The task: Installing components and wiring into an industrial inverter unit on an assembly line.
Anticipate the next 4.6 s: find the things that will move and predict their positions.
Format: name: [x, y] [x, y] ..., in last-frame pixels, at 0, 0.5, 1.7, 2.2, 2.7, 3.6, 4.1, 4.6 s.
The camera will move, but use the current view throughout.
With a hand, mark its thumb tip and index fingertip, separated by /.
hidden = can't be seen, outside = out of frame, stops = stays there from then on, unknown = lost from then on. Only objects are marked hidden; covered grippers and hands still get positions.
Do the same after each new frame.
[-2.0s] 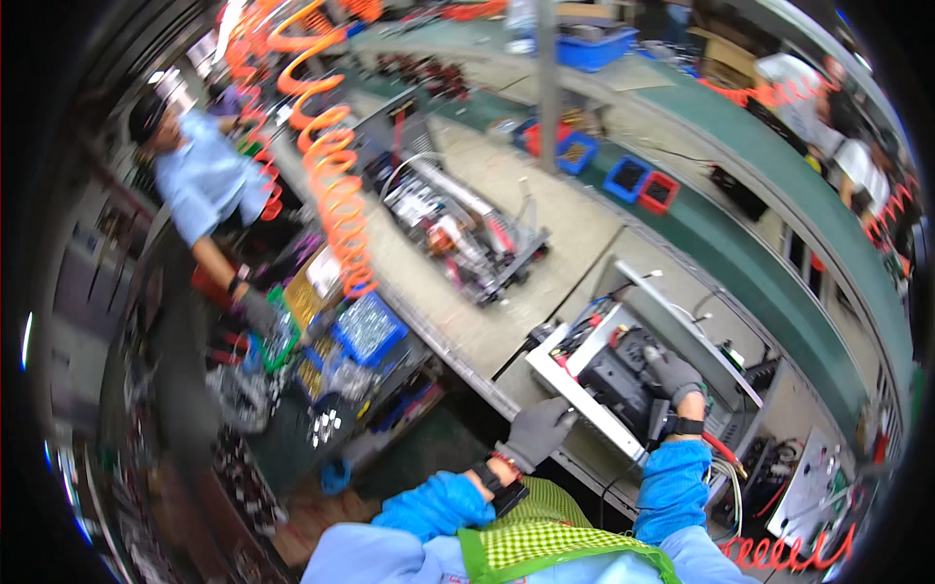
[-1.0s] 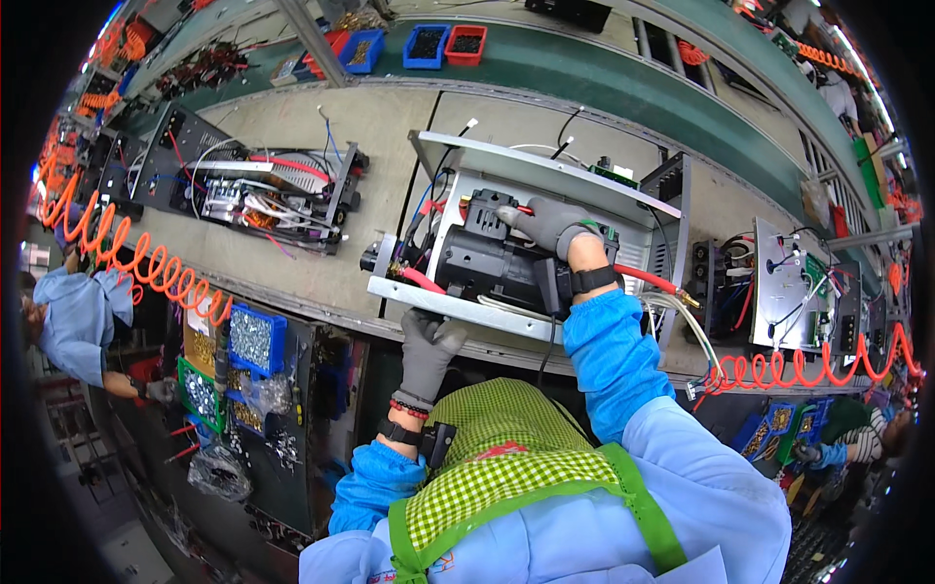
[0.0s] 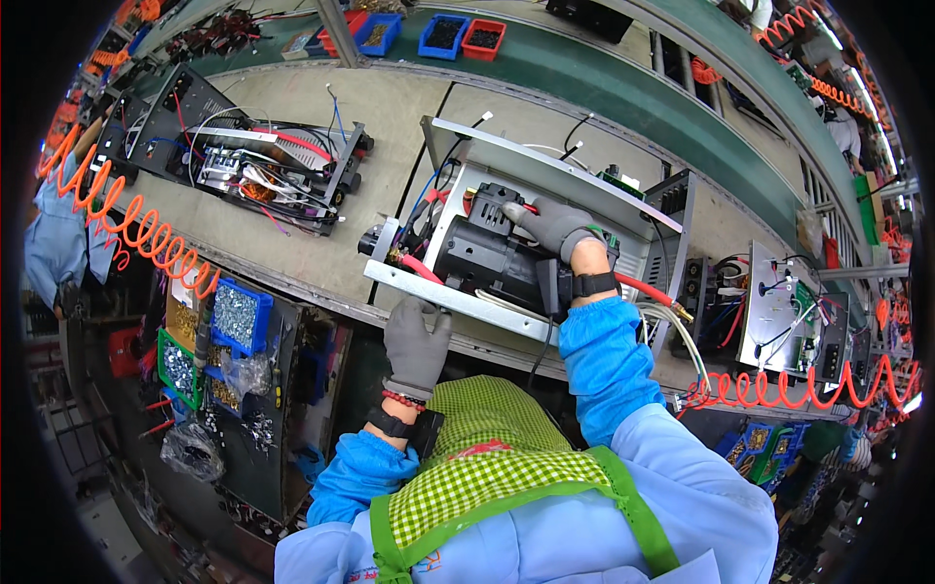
silver and gray pneumatic screwdriver: hidden hidden [219, 341] [225, 344] [237, 288] [453, 373] [526, 411] [537, 418]
left hand: [445, 320]/[428, 304] [462, 341]/[424, 305] [258, 324]/[260, 317] [260, 325]/[255, 310] [233, 329]/[237, 324] [361, 293]/[381, 289] [526, 337]/[535, 345] [564, 334]/[573, 346]
right hand: [505, 212]/[536, 217] [508, 211]/[537, 216] [255, 279]/[255, 234] [220, 339]/[204, 332] [226, 328]/[234, 293] [448, 437]/[467, 392] [508, 460]/[528, 432] [511, 450]/[532, 441]

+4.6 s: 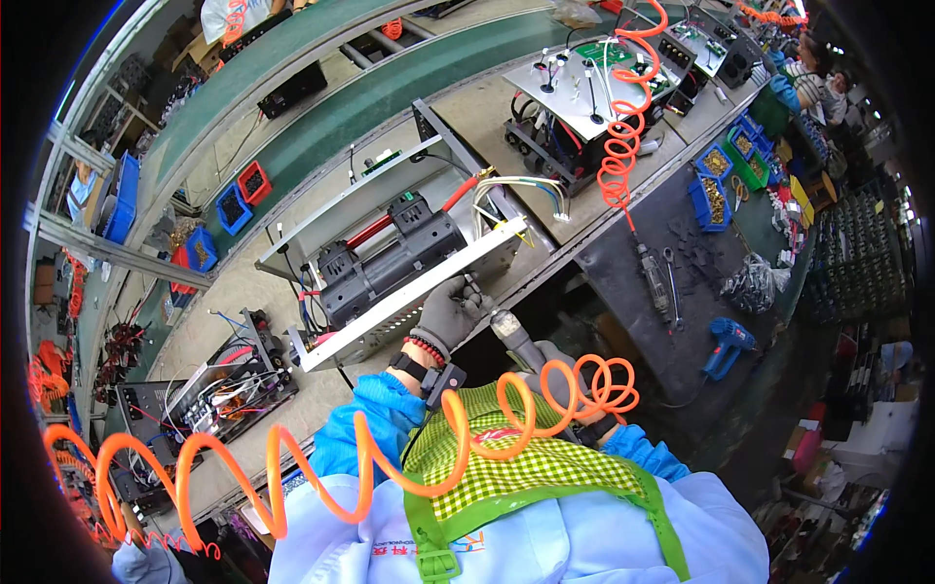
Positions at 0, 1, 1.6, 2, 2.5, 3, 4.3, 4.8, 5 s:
silver and gray pneumatic screwdriver: [520, 343] [520, 349] [525, 364] [526, 366] [525, 362] [523, 364] [513, 352] stops
left hand: [456, 278]/[471, 278] [449, 335]/[459, 317] [441, 301]/[454, 296] [453, 304]/[464, 296] [453, 305]/[464, 298] [447, 307]/[462, 303] [454, 297]/[474, 294] stops
right hand: [517, 381]/[529, 359] [511, 381]/[520, 370] [530, 399]/[541, 386] [531, 400]/[541, 385] [529, 397]/[542, 385] [526, 400]/[537, 384] [519, 376]/[525, 365] [512, 379]/[519, 372] [511, 379]/[519, 372]

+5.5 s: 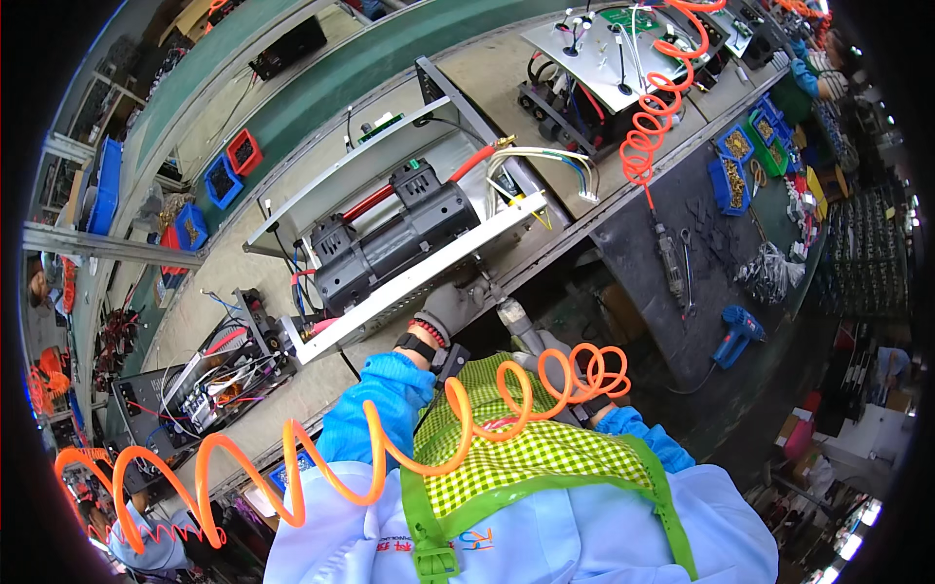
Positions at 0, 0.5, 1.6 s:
left hand: [471, 285]/[481, 275] [454, 319]/[461, 305] [403, 342]/[413, 343]
right hand: [486, 337]/[495, 323] [511, 358]/[520, 345] unknown

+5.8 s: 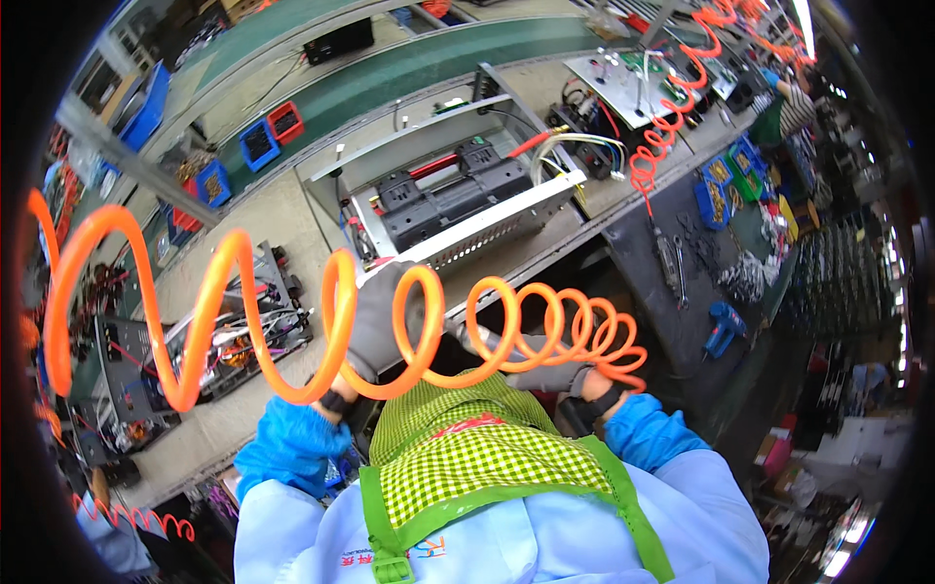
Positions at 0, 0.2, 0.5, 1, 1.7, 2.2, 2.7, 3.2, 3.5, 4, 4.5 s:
silver and gray pneumatic screwdriver: [504, 355] [457, 370] [336, 443] [319, 520] hidden hidden hidden hidden hidden hidden hidden
white wire bundle with connectors: [584, 139] [584, 139] [584, 139] [584, 139] [584, 139] [584, 139] [542, 155] [560, 154] [554, 149] [494, 124] [494, 135]
left hand: [425, 317]/[419, 258] [443, 390]/[438, 334] [352, 455]/[335, 448] [335, 526]/[327, 535] [526, 153]/[527, 132] [517, 138]/[515, 130] [512, 150]/[508, 148] [509, 148]/[511, 136] [554, 144]/[555, 125] [505, 142]/[497, 140] [491, 125]/[483, 145]
right hand: [508, 384]/[506, 361] [494, 386]/[488, 358] [386, 417]/[339, 402] [389, 368]/[363, 340] [580, 227]/[576, 206] [550, 135]/[545, 121] [522, 143]/[518, 140] [592, 164]/[582, 153] [591, 132]/[566, 116] [491, 106]/[494, 77] [485, 147]/[486, 107]

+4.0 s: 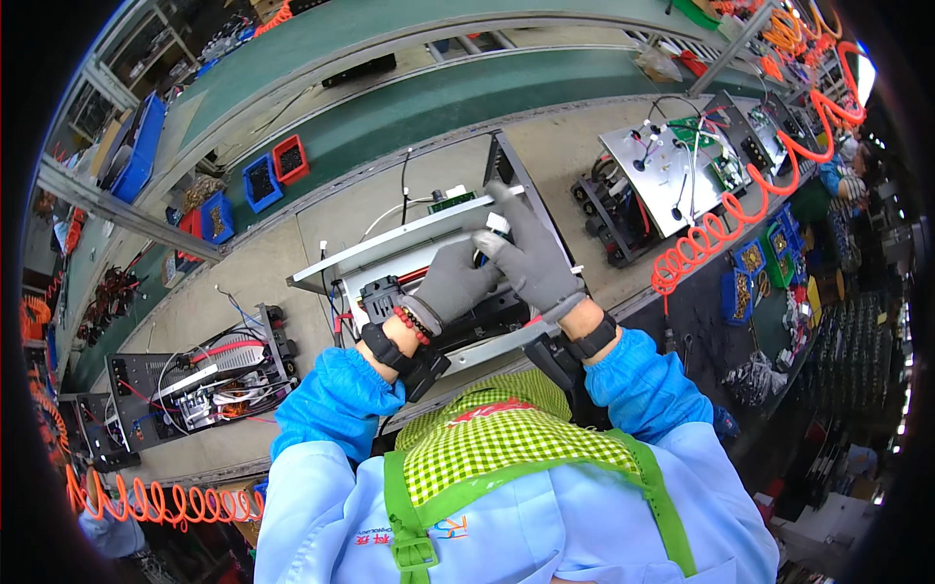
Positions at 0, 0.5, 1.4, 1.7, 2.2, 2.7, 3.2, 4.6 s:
white wire bundle with connectors: [489, 245] [486, 261] [494, 226] [496, 232] [501, 242] [505, 253] [485, 209] [495, 221]
yellow ground wire: [556, 315] [556, 315] [556, 315] [556, 315] [556, 315] [556, 315] [540, 329] [472, 183]
left hand: [501, 266]/[494, 254] [480, 260]/[472, 272] [467, 171]/[457, 177] [487, 201]/[492, 200] [483, 193]/[480, 188] [500, 199]/[490, 191] [446, 150]/[442, 145] [453, 166]/[451, 164]
right hand: [480, 242]/[493, 188] [471, 284]/[483, 220] [493, 221]/[486, 227] [492, 219]/[486, 224] [490, 217]/[489, 226] [545, 254]/[535, 239] [559, 322]/[553, 312] [503, 205]/[512, 200]

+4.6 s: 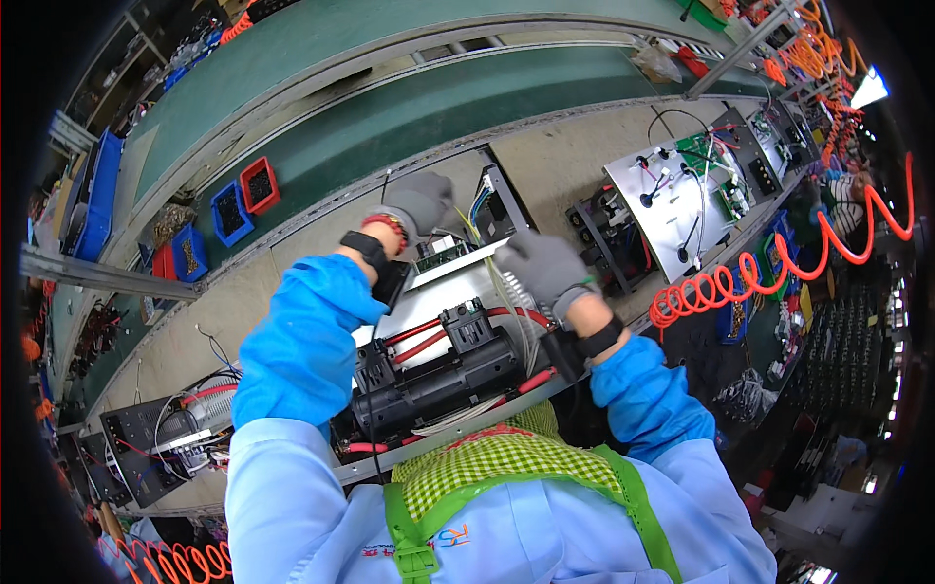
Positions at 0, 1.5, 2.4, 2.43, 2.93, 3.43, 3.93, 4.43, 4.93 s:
open metal inverter chassis: [446, 324] [422, 307] [411, 308] stops
dark gray pneumatic screwdriver: hidden hidden hidden hidden hidden hidden [442, 562] outside hidden
yellow ground wire: [467, 222] [550, 371] [550, 371] [550, 371] [550, 371] [550, 371] hidden hidden hidden
white cylindrical capacitor: hidden [566, 330] [527, 368] [522, 371] [502, 376] stops
left hand: [446, 203]/[444, 198] [371, 406]/[378, 382] [415, 464]/[409, 439] [418, 466]/[413, 442] [398, 540]/[390, 530] outside [349, 559]/[346, 558] [343, 568]/[342, 566] [283, 570]/[279, 554]
right hand: [504, 253]/[513, 243] [575, 332]/[583, 290] [531, 370]/[537, 366] [538, 372]/[542, 367] [655, 368]/[672, 349] [646, 391]/[654, 374] [476, 491]/[468, 471] outside outside

